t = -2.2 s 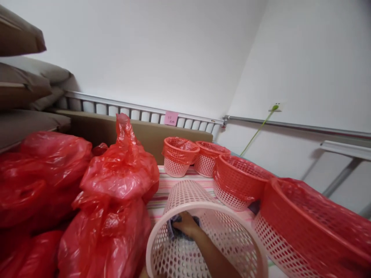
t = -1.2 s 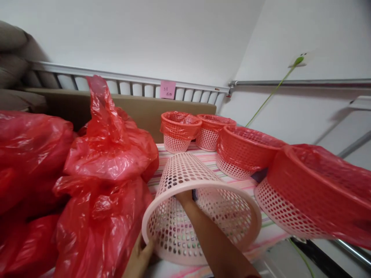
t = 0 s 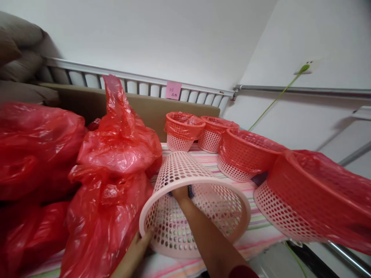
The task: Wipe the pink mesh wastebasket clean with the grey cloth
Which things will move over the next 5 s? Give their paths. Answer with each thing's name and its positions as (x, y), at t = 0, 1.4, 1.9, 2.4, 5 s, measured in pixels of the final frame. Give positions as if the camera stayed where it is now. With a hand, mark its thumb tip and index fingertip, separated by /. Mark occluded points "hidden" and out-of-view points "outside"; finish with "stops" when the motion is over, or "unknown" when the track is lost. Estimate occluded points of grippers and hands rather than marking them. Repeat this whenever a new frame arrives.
grey cloth: (184, 192) (176, 228) (189, 196) (187, 195) (187, 193)
left hand: (157, 224)/(156, 219) (162, 228)/(161, 229) (163, 227)/(163, 232) unknown
right hand: (173, 180)/(170, 175) (176, 230)/(172, 215) (174, 183)/(171, 177) (177, 183)/(175, 177) (174, 185)/(173, 180)

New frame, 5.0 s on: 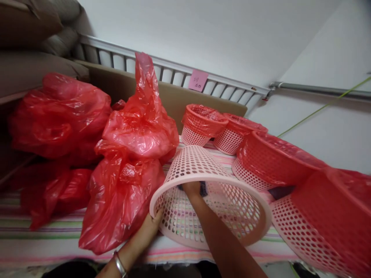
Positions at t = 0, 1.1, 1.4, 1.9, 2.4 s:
grey cloth: (196, 188) (198, 189) (183, 208) (196, 190) (197, 185)
left hand: (165, 203)/(165, 199) (167, 208)/(167, 200) (164, 208)/(165, 204) (167, 212)/(167, 211) (164, 204)/(165, 199)
right hand: (183, 177)/(183, 172) (182, 173)/(183, 168) (182, 210)/(179, 199) (180, 177)/(181, 173) (184, 174)/(183, 169)

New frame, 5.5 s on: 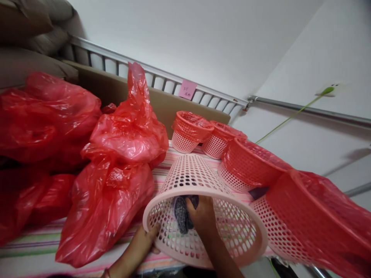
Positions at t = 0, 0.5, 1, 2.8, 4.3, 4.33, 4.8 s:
pale pink mesh wastebasket: (200, 206) (199, 207) (199, 201) (186, 197) (198, 218) (198, 218) (198, 223)
grey cloth: (184, 212) (181, 220) (177, 199) (166, 230) (183, 208) (183, 209) (168, 241)
left hand: (162, 219)/(160, 217) (162, 218)/(161, 218) (162, 221)/(164, 225) (151, 211)/(152, 206) (156, 220)/(155, 199) (155, 219)/(155, 200) (153, 224)/(157, 207)
right hand: (188, 197)/(193, 184) (178, 210)/(178, 201) (170, 181)/(172, 178) (164, 226)/(162, 215) (177, 190)/(177, 183) (176, 192)/(177, 186) (169, 228)/(169, 214)

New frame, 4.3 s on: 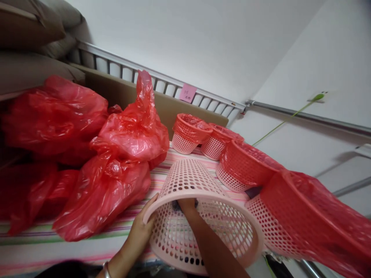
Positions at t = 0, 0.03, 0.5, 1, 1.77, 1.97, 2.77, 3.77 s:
pale pink mesh wastebasket: (198, 211) (198, 210) (197, 215) (189, 195) (188, 194) (189, 194) (185, 192) (185, 190)
grey cloth: (183, 205) (183, 205) (170, 234) (178, 193) (172, 201) (176, 190) (164, 228) (166, 222)
left hand: (160, 212)/(158, 194) (159, 211)/(158, 195) (157, 216)/(160, 201) (157, 214)/(158, 205) (156, 214)/(154, 201) (156, 214)/(155, 202) (149, 206)/(151, 204) (154, 210)/(154, 201)
right hand: (178, 187)/(178, 181) (177, 190)/(178, 184) (170, 222)/(170, 209) (171, 175)/(171, 171) (168, 188)/(168, 183) (169, 176)/(168, 172) (160, 222)/(158, 210) (162, 217)/(161, 206)

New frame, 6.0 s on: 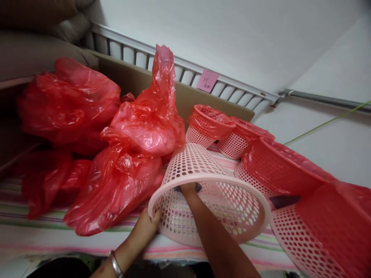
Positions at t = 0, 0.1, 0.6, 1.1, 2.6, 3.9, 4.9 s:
pale pink mesh wastebasket: (203, 192) (202, 193) (201, 195) (203, 189) (202, 190) (198, 187) (213, 196)
grey cloth: (191, 188) (188, 191) (180, 223) (191, 185) (186, 191) (182, 190) (197, 189)
left hand: (163, 207)/(167, 203) (161, 208)/(164, 199) (162, 210)/(165, 200) (167, 209)/(170, 207) (168, 211)/(167, 203) (161, 208)/(163, 198) (175, 214)/(174, 208)
right hand: (178, 173)/(179, 170) (178, 178)/(179, 174) (176, 216)/(175, 204) (178, 171)/(176, 167) (176, 177)/(177, 172) (172, 178)/(174, 174) (179, 173)/(182, 169)

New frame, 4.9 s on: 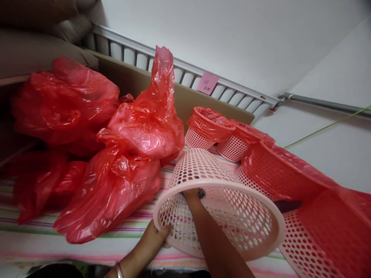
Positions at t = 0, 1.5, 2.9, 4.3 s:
pale pink mesh wastebasket: (212, 201) (203, 196) (199, 195) (197, 194)
grey cloth: (196, 193) (188, 193) (184, 194) (180, 195)
left hand: (172, 219)/(172, 212) (165, 214)/(164, 210) (161, 214)/(165, 208) (156, 207)/(160, 200)
right hand: (177, 176)/(181, 172) (175, 175)/(177, 172) (173, 176)/(174, 174) (171, 179)/(172, 177)

